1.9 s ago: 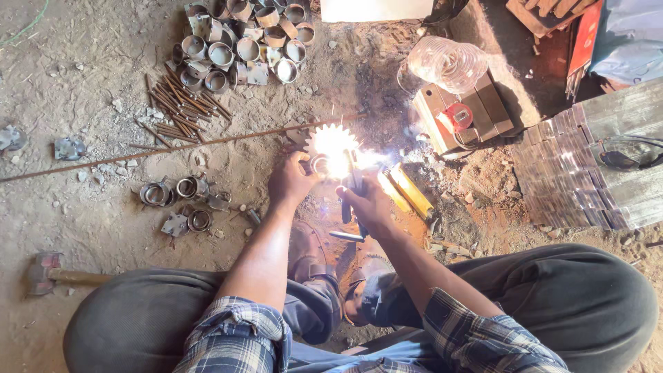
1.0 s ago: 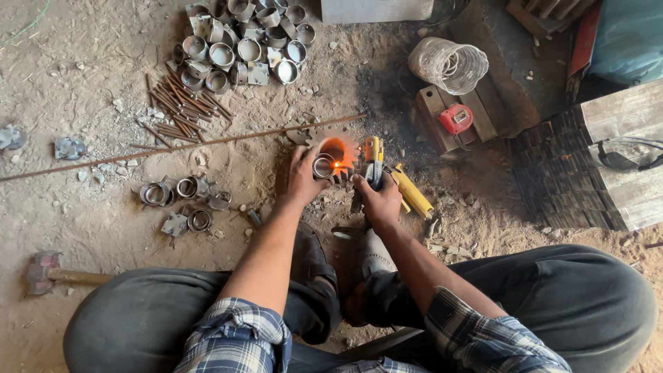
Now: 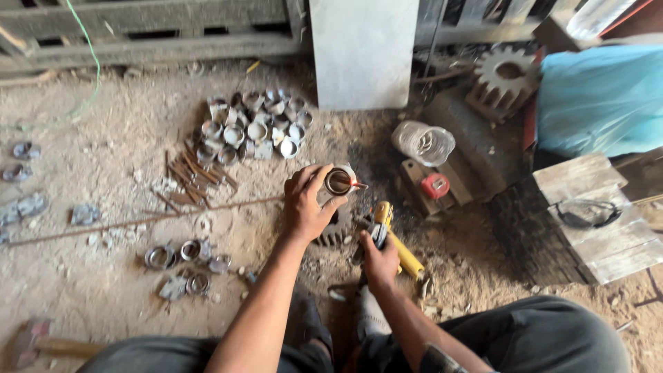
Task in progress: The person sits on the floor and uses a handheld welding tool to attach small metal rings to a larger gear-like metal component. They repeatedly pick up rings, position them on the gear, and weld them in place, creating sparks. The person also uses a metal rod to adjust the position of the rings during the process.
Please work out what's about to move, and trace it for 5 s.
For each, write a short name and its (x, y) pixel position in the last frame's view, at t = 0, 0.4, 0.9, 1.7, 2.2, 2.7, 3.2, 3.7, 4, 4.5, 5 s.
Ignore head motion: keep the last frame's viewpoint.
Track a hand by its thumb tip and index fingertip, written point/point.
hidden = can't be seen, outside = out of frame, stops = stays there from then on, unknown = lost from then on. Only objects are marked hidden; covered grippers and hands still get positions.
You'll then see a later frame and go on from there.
yellow and black welding electrode holder: (379, 230) (381, 233) (381, 231) (374, 233) (365, 233) (361, 238) (363, 237) (362, 236) (357, 237) (350, 234) (350, 235)
metal ring assembly with welded pin: (339, 181) (364, 157) (367, 151) (334, 164) (308, 220) (307, 221) (314, 222) (316, 221) (318, 220) stops
left hand: (345, 198)/(329, 165) (372, 180)/(346, 134) (377, 178)/(349, 129) (344, 183)/(317, 155) (321, 225)/(298, 220) (286, 229)/(289, 224) (303, 236)/(301, 235) (309, 234)/(308, 234) (320, 233)/(315, 232) (317, 232)/(317, 233) (313, 241)/(321, 234)
right hand: (363, 233)/(370, 236) (364, 235)/(370, 240) (363, 235)/(370, 240) (372, 236)/(366, 240) (370, 235)/(354, 238) (366, 238)/(353, 245) (367, 237)/(354, 243) (365, 238)/(355, 239) (356, 239)/(353, 243) (340, 242)/(348, 243) (338, 242)/(346, 240)

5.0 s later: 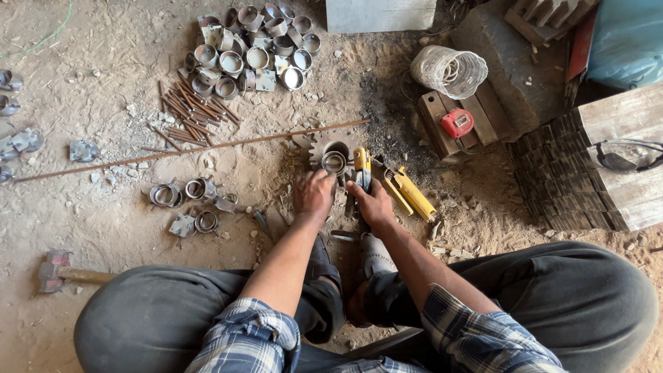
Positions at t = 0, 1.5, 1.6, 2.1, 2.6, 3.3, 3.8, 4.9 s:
yellow and black welding electrode holder: (362, 176) (369, 187) (367, 184) (371, 176) (363, 178) (362, 188) (388, 172) (389, 177)
left hand: (323, 182)/(332, 176) (333, 190)/(330, 190) (330, 188)/(324, 191) (334, 185)/(331, 180) (332, 181)/(325, 187) (328, 186)/(323, 185) (331, 181)/(324, 185) (337, 204)/(328, 197)
right hand: (349, 183)/(358, 182) (354, 186)/(353, 184) (352, 188)/(350, 187) (361, 179)/(361, 180) (354, 183)/(356, 186) (355, 188)/(355, 188) (378, 174)/(378, 177) (400, 168)/(378, 171)

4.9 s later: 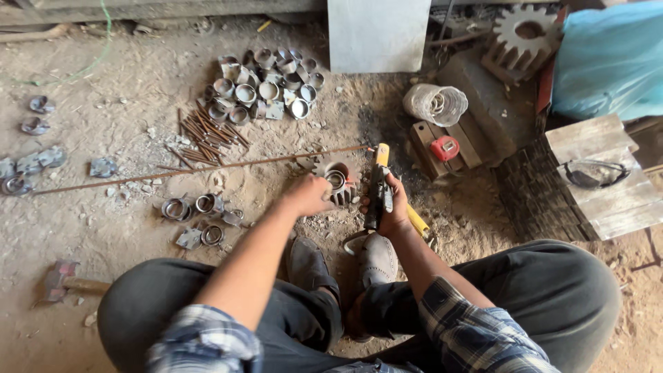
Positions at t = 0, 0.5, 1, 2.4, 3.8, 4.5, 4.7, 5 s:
yellow and black welding electrode holder: (379, 182) (402, 108) (457, 184) (424, 190) stops
left hand: (331, 207)/(322, 200) (255, 186)/(233, 185) (264, 196)/(248, 188) (268, 200)/(266, 167) (269, 195)/(270, 164) stops
right hand: (390, 174)/(369, 177) (382, 131)/(406, 110) (462, 197)/(455, 182) (419, 196)/(427, 204) (420, 196)/(433, 203) (419, 193)/(433, 200) (419, 193)/(434, 201) (420, 194)/(429, 205)

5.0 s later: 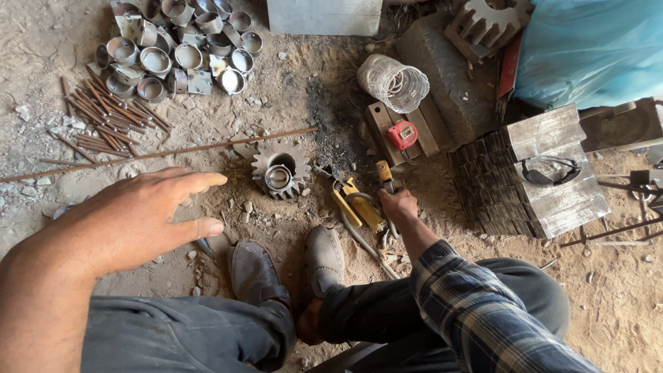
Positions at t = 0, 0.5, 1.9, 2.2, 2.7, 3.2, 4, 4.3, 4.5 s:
yellow and black welding electrode holder: (388, 186) (407, 154) (380, 194) (379, 198) (376, 206) stops
left hand: (219, 227)/(218, 177) (226, 223)/(223, 172) (216, 231)/(216, 176) (217, 231)/(214, 178) (193, 214)/(208, 182) (163, 206)/(189, 179) (150, 221)/(181, 191) (143, 225)/(178, 191) (144, 224)/(174, 189)
right hand: (381, 193)/(388, 203) (401, 156)/(401, 159) (372, 185)/(393, 183) (372, 178)/(391, 180) (375, 166)/(385, 169) (371, 165)/(376, 164) (362, 165)/(368, 160) (358, 166)/(364, 164) (341, 170)/(343, 163)

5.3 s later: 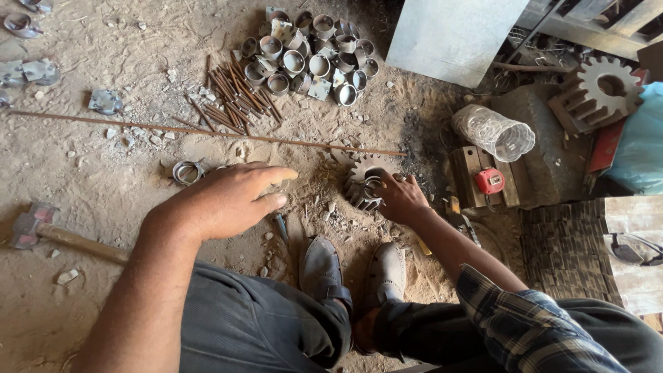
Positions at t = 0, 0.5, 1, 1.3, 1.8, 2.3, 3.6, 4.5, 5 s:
metal ring assembly with welded pin: (375, 186) (372, 187) (283, 167) (249, 166) stops
short metal pipe ring with base plate: hidden hidden hidden hidden hidden hidden (368, 164) (356, 170) (356, 170)
left hand: (288, 199)/(292, 172) (246, 171)/(255, 149) (218, 134)/(229, 125) (224, 135)/(232, 129) (256, 147)/(258, 140) (267, 141)/(267, 136) (342, 168)/(341, 167) (248, 120)/(243, 116) (254, 112)/(243, 118)
right hand: (382, 208)/(372, 195) (377, 191)/(377, 186) (323, 143)/(319, 130) (396, 137)/(390, 113) (489, 171)/(484, 172) (483, 195)/(480, 183) (480, 183)/(479, 172) (478, 187)/(480, 170) (465, 184)/(462, 170)

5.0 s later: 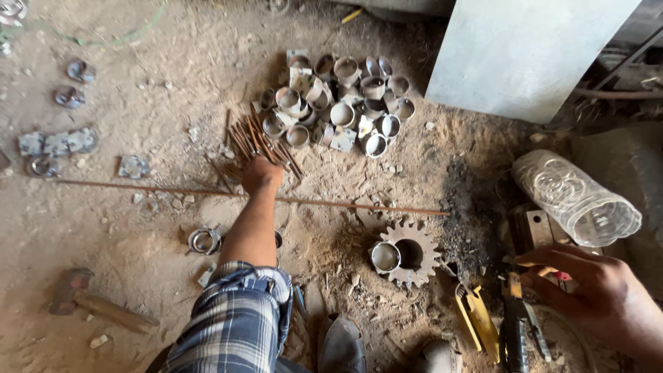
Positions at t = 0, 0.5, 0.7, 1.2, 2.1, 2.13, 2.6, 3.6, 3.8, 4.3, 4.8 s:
short rusty metal rod: hidden (339, 166) (422, 237) (445, 296) (484, 280) (484, 279) (491, 283) (485, 286) (491, 284) (426, 288) (397, 238)
left hand: (279, 168)/(269, 174) (329, 192)/(325, 193) (390, 283)/(381, 283) (401, 307)/(394, 294) (340, 228)/(362, 226) (341, 227)/(362, 225) (342, 226)/(359, 224) (348, 229)/(369, 227) (358, 229)/(375, 225) (428, 300)/(426, 265) (406, 256)/(394, 258)
right hand: (524, 284)/(519, 260) (502, 311)/(498, 277) (489, 331)/(499, 253) (478, 301)/(477, 284) (503, 283)/(507, 272) (504, 283)/(508, 271) (506, 285)/(510, 273) (502, 290)/(506, 280) (511, 288)/(510, 274) (465, 291)/(459, 283) (545, 229)/(550, 201)

